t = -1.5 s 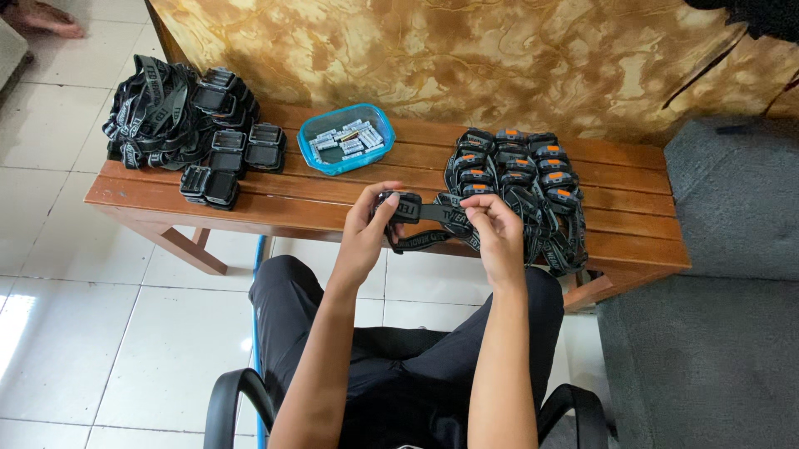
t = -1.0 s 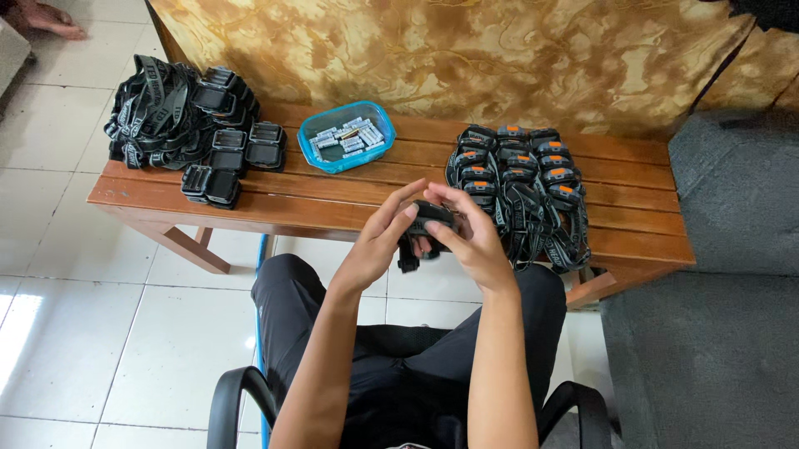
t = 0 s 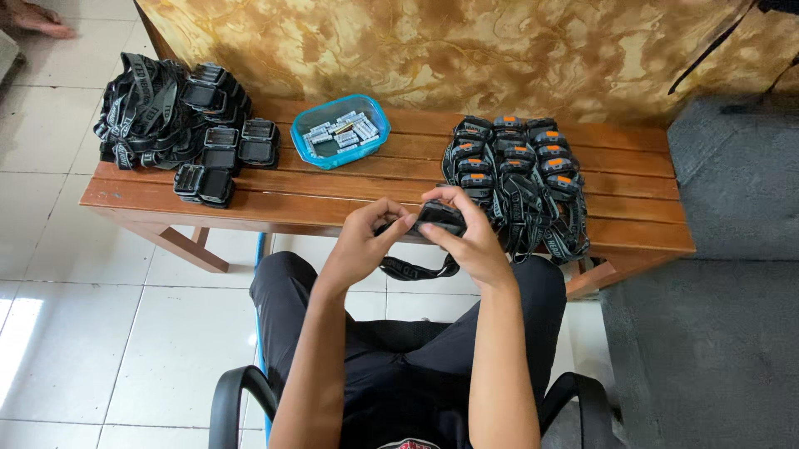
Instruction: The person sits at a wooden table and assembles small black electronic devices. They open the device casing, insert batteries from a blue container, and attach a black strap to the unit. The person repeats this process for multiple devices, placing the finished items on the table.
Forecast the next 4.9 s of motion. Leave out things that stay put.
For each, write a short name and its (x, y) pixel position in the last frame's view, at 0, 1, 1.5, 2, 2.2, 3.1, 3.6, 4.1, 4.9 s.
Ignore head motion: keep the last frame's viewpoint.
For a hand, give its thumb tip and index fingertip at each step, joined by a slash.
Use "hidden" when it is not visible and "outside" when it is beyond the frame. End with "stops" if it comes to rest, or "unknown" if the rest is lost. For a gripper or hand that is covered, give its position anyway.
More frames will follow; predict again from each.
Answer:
black and orange headlamp with strap: (439, 221) (403, 231) (412, 228) (412, 229) (413, 229) (421, 233) (447, 208) (501, 164) (479, 198)
left hand: (412, 220)/(414, 219) (378, 224)/(379, 224) (392, 220)/(392, 217) (386, 224)/(389, 223) (391, 216)/(392, 216) (405, 222)/(404, 214) (399, 250)/(398, 246) (414, 228)/(417, 208) (459, 247)/(451, 243)
right hand: (423, 227)/(427, 196) (389, 229)/(386, 211) (400, 224)/(396, 211) (393, 236)/(397, 204) (397, 233)/(400, 211) (412, 217)/(403, 217) (432, 215)/(434, 187) (487, 169)/(491, 141) (480, 212)/(477, 195)

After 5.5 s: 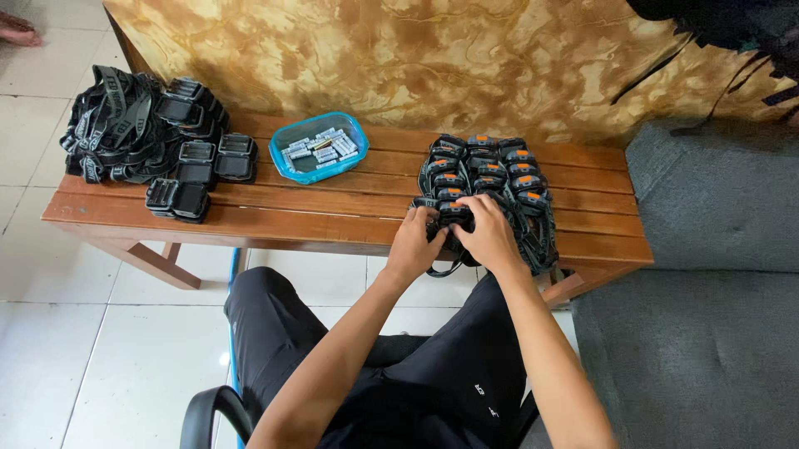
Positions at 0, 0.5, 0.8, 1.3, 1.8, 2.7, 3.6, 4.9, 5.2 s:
hinged black headlamp casing: (176, 197) (176, 197) (176, 197) (176, 197) (174, 195) (325, 214) (360, 226) (381, 215) (383, 206)
left hand: (444, 230)/(435, 216) (366, 207)/(365, 201) (334, 222)/(333, 206) (269, 214)/(271, 209) (209, 204)/(141, 188) (344, 247)/(300, 182) (342, 258)/(358, 223) (379, 244)/(367, 227) (379, 240)/(378, 228)
right hand: (455, 228)/(458, 206) (379, 234)/(377, 211) (360, 214)/(370, 187) (358, 215)/(371, 190) (359, 216)/(372, 193) (377, 214)/(374, 196) (397, 231)/(386, 230) (392, 250)/(399, 230) (387, 247)/(384, 234)

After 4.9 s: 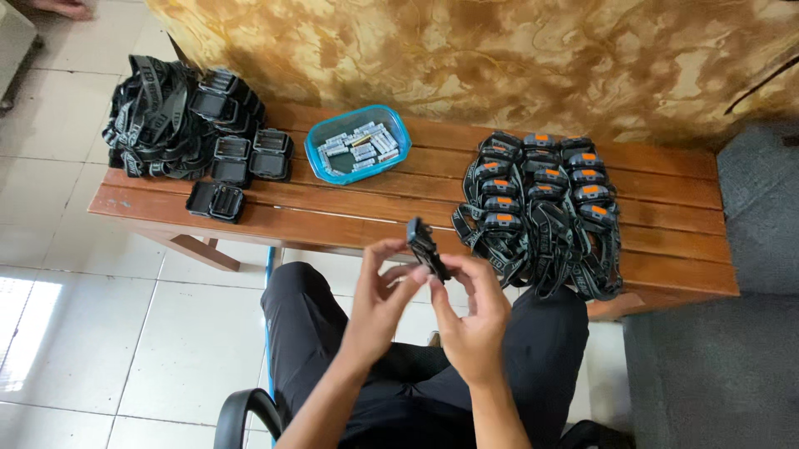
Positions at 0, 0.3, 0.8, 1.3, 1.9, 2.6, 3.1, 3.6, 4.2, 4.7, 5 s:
hinged black headlamp casing: (426, 248) (429, 240) (425, 240) (441, 234) (425, 210) (411, 199) (424, 211) stops
left hand: (420, 272)/(407, 248) (420, 268)/(420, 252) (407, 262)/(422, 252) (421, 255)/(428, 245) (399, 208)/(408, 202) (408, 196)/(406, 186) (414, 204)/(416, 213) (411, 202)/(415, 199) (406, 199)/(413, 193) stops
right hand: (435, 281)/(445, 260) (430, 281)/(428, 265) (447, 278)/(446, 267) (426, 271)/(423, 259) (451, 214)/(446, 207) (429, 204)/(432, 190) (435, 195)/(433, 187) (425, 205)/(428, 189) (437, 202)/(428, 184) stops

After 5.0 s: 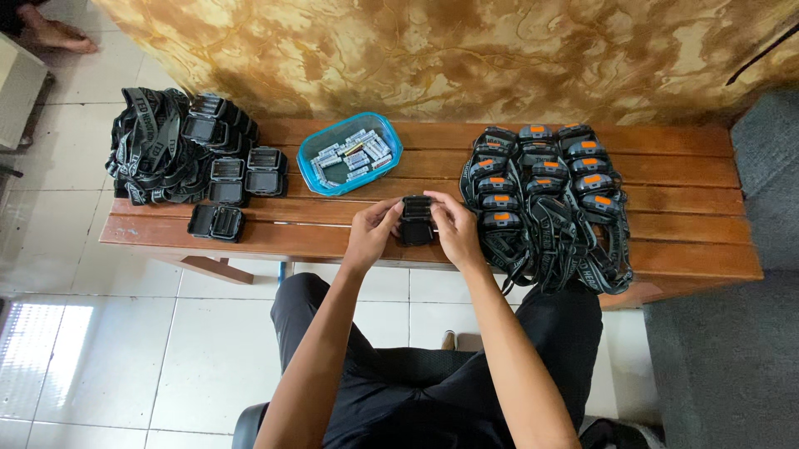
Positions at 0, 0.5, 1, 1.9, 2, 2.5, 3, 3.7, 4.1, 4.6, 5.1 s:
hinged black headlamp casing: (416, 220) (415, 219) (410, 217) (407, 223) (405, 222) (405, 225) (406, 227) (404, 226) (397, 215) (401, 207) (403, 208)
white AAA battery: hidden hidden hidden hidden hidden hidden hidden hidden hidden (430, 175) (431, 196)
blue plastic battery container: (350, 155) (350, 155) (350, 155) (350, 155) (350, 155) (350, 155) (354, 174) (354, 174) (333, 159) (333, 148) (333, 148)
left hand: (400, 206)/(407, 198) (397, 205)/(404, 194) (391, 203)/(403, 192) (398, 199)/(399, 194) (400, 199)/(401, 194) (398, 202)/(399, 199) (398, 204)/(400, 207) (397, 203)/(401, 199) (380, 193)/(368, 178) (387, 189)/(391, 178) (386, 190)/(392, 179)
right hand: (433, 208)/(422, 194) (430, 209)/(420, 193) (429, 208)/(423, 191) (367, 152)/(361, 147) (365, 157)/(360, 151) (355, 166)/(352, 161) (357, 191)/(354, 182) (359, 173)/(355, 175) (357, 148)/(349, 158) (429, 172)/(427, 162) (435, 190)/(434, 181)

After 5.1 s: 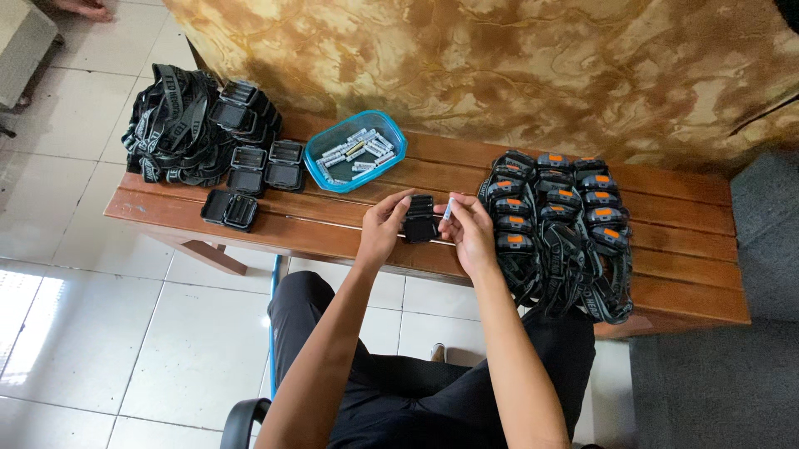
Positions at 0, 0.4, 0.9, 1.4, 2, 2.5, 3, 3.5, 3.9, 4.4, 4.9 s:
hinged black headlamp casing: (419, 218) (420, 216) (426, 218) (430, 215) (433, 216) (435, 224) (424, 225) (422, 228) (415, 222) stops
white AAA battery: (448, 210) (437, 209) (436, 211) (428, 211) (426, 211) (424, 211) (421, 212) (421, 214) (415, 207) stops
left hand: (406, 199)/(412, 189) (411, 203)/(413, 190) (418, 207)/(417, 194) (423, 213)/(418, 199) (424, 214)/(421, 194) (420, 214)/(424, 199) (410, 205)/(419, 195) (425, 217)/(424, 199) (412, 205)/(412, 191) stops
right hand: (453, 204)/(452, 196) (436, 215)/(435, 197) (433, 215)/(432, 200) (426, 221)/(424, 204) (426, 220)/(429, 205) (423, 223)/(428, 213) (431, 215)/(436, 200) (428, 215)/(431, 205) (426, 199)/(431, 188) (368, 162)/(367, 162) (362, 165)/(364, 162)

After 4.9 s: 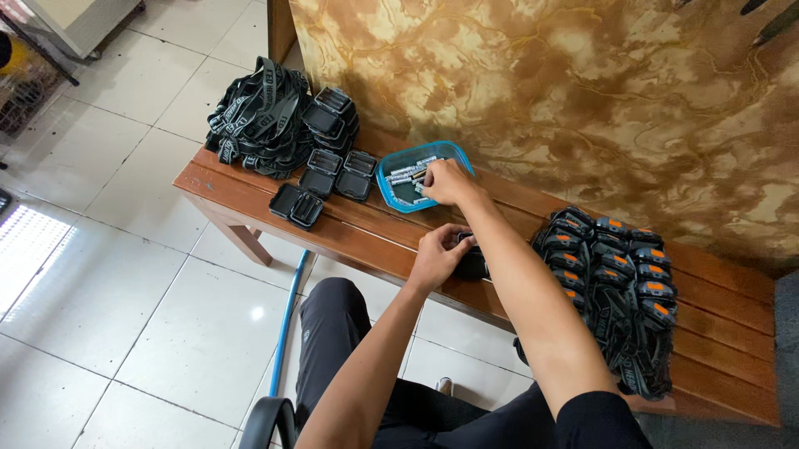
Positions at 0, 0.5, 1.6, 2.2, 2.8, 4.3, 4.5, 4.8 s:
hinged black headlamp casing: (469, 256) (471, 249) (474, 259) (474, 247) (487, 264) (487, 260) (487, 261) (485, 269)
white AAA battery: (469, 238) (467, 234) (468, 250) (466, 238) (486, 254) (486, 251) (487, 250) (486, 258)
white AAA battery: hidden (509, 230) (500, 255) (508, 252) (492, 261) (488, 258) (486, 257) (485, 263)
left hand: (475, 241)/(472, 229) (469, 235)/(469, 221) (468, 240)/(479, 227) (459, 230)/(469, 218) (481, 254)/(481, 238) (477, 243)/(482, 238) stops
right hand: (423, 189)/(425, 186) (509, 230)/(516, 218) (507, 254)/(510, 250) (518, 254)/(518, 247) (498, 260)/(500, 251) (497, 265)/(494, 254) (506, 263)/(507, 255) (498, 264)/(499, 258)

